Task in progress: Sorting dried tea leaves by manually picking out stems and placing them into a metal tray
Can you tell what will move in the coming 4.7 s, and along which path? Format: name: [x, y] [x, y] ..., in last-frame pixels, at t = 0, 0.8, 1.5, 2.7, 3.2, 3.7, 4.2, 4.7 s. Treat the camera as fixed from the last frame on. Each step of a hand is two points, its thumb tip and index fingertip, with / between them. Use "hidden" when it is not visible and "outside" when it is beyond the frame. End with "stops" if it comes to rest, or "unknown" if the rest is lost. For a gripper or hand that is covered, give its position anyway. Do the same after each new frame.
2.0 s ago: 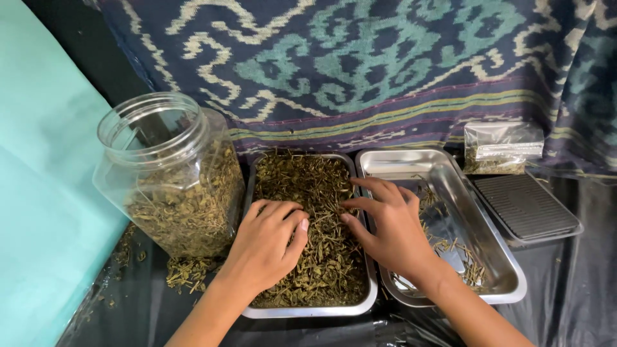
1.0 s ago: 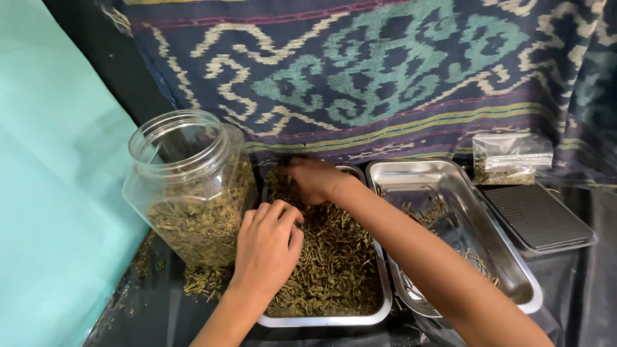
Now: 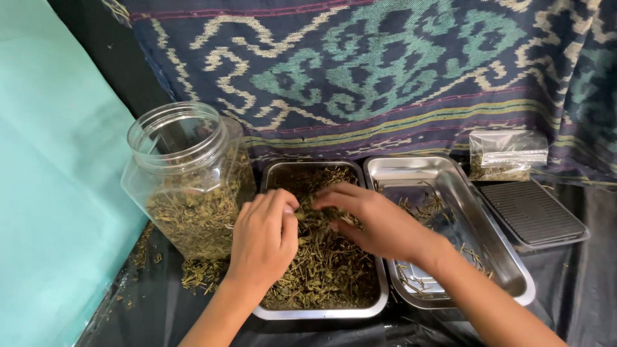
left hand: [286, 207]/[295, 208] [306, 219]/[305, 200] [315, 229]/[312, 212] [319, 225]/[318, 221] [313, 220]/[312, 218] stops
right hand: [336, 224]/[314, 206] [346, 249]/[326, 233] [335, 253]/[336, 236] [361, 217]/[362, 215] [407, 204]/[415, 204] [374, 227]/[373, 216] [392, 209]/[390, 204] [375, 228]/[375, 215]

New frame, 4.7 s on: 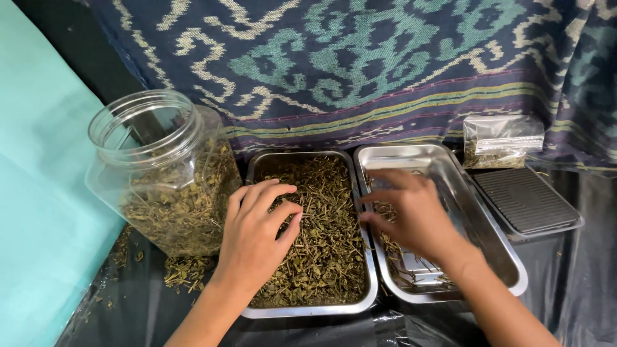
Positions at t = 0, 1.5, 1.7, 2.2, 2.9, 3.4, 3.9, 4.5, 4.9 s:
left hand: [299, 217]/[295, 214] [294, 215]/[291, 214] [295, 216]/[290, 217] [295, 215]/[291, 214] [311, 236]/[306, 233] [309, 227]/[307, 226] [293, 205]/[296, 195] [178, 120]/[181, 118] [299, 217]/[296, 211]
right hand: [363, 221]/[363, 207] [360, 227]/[360, 224] [360, 226]/[364, 222] [400, 196]/[398, 188] [375, 212]/[372, 203] stops

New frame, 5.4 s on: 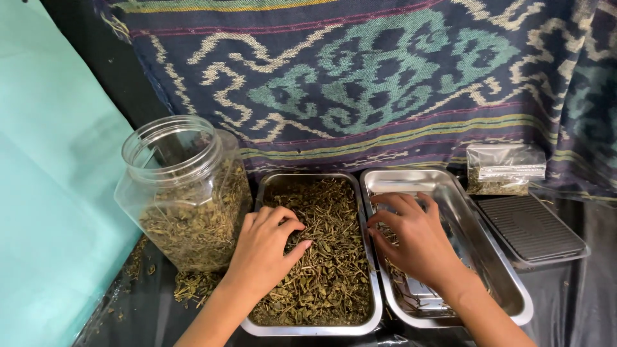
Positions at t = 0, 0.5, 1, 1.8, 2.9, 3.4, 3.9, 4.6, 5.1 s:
left hand: [308, 244]/[300, 230] [305, 240]/[301, 235] [321, 242]/[318, 231] [316, 248]/[315, 247] [313, 243]/[310, 241] [312, 242]/[309, 241] [310, 239]/[309, 238] [310, 239]/[306, 238] [316, 244]/[314, 238]
right hand: [375, 236]/[374, 229] [375, 237]/[372, 228] [373, 236]/[372, 231] [348, 260]/[350, 254] [407, 227]/[407, 227] [398, 248]/[394, 223] [414, 226]/[408, 218] [334, 261]/[334, 252] [341, 254]/[343, 250]

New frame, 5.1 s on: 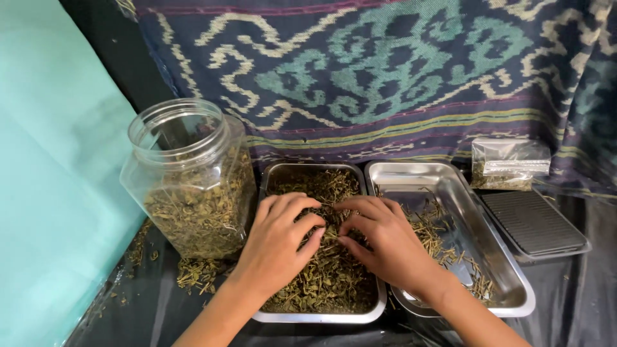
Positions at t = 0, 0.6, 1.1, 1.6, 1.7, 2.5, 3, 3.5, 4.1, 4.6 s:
thin tea stem: hidden [339, 239] [345, 230] [415, 208] [412, 208] hidden hidden hidden hidden hidden
left hand: [321, 232]/[319, 226] [340, 244]/[333, 236] [330, 240]/[328, 237] [327, 237]/[329, 232] [330, 235]/[329, 231] [344, 252]/[339, 244] [306, 213]/[305, 207] [308, 220]/[306, 212] stops
right hand: [345, 242]/[347, 239] [346, 247]/[348, 239] [355, 235]/[357, 231] [422, 215]/[417, 212] [417, 213]/[416, 211] [353, 253]/[348, 244] [421, 200]/[422, 194] [355, 249]/[357, 245] [413, 203]/[418, 198] [367, 246]/[367, 240]

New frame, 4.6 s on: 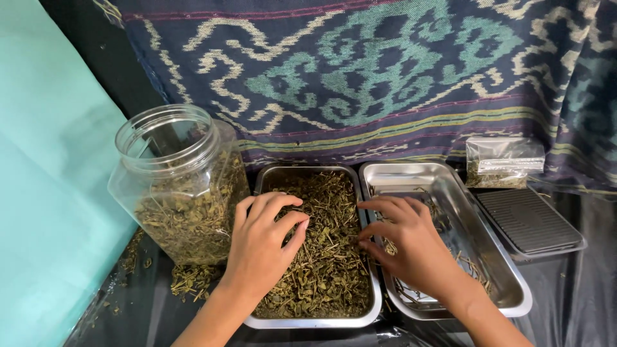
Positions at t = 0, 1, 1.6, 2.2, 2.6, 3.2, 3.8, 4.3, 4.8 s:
thin tea stem: hidden hidden hidden hidden hidden [334, 246] [337, 241] [373, 214] hidden
left hand: [305, 227]/[305, 221] [307, 227]/[305, 222] [312, 232]/[310, 231] [313, 234]/[309, 233] [313, 234]/[310, 234] [336, 252]/[333, 240] [328, 244]/[327, 243] [312, 224]/[312, 219] [307, 222]/[306, 219]
right hand: [364, 251]/[364, 245] [373, 263]/[375, 257] [349, 256]/[336, 233] [339, 256]/[334, 246] [337, 256]/[338, 251] [343, 253]/[342, 247] [347, 252]/[342, 229] [383, 220]/[381, 214] [417, 215]/[419, 214]

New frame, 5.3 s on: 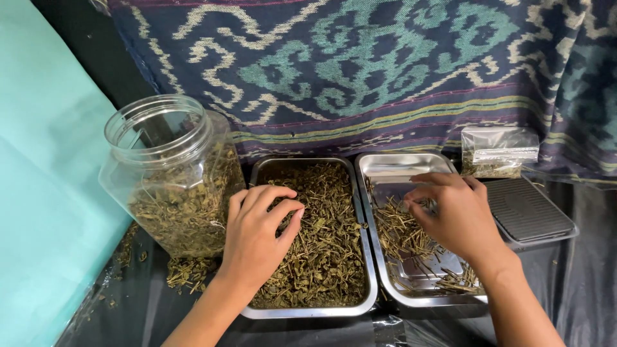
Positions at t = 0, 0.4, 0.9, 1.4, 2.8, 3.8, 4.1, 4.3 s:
left hand: [301, 215]/[300, 210] [301, 217]/[300, 212] [304, 222]/[305, 215] [333, 248]/[338, 242] [308, 223]/[315, 200] [310, 231]/[310, 203] [303, 238]/[308, 213] [306, 234]/[313, 214]
right hand: [412, 207]/[411, 203] [358, 245]/[359, 238] [356, 236]/[355, 232] [345, 250]/[345, 246] [350, 243]/[350, 235] stops

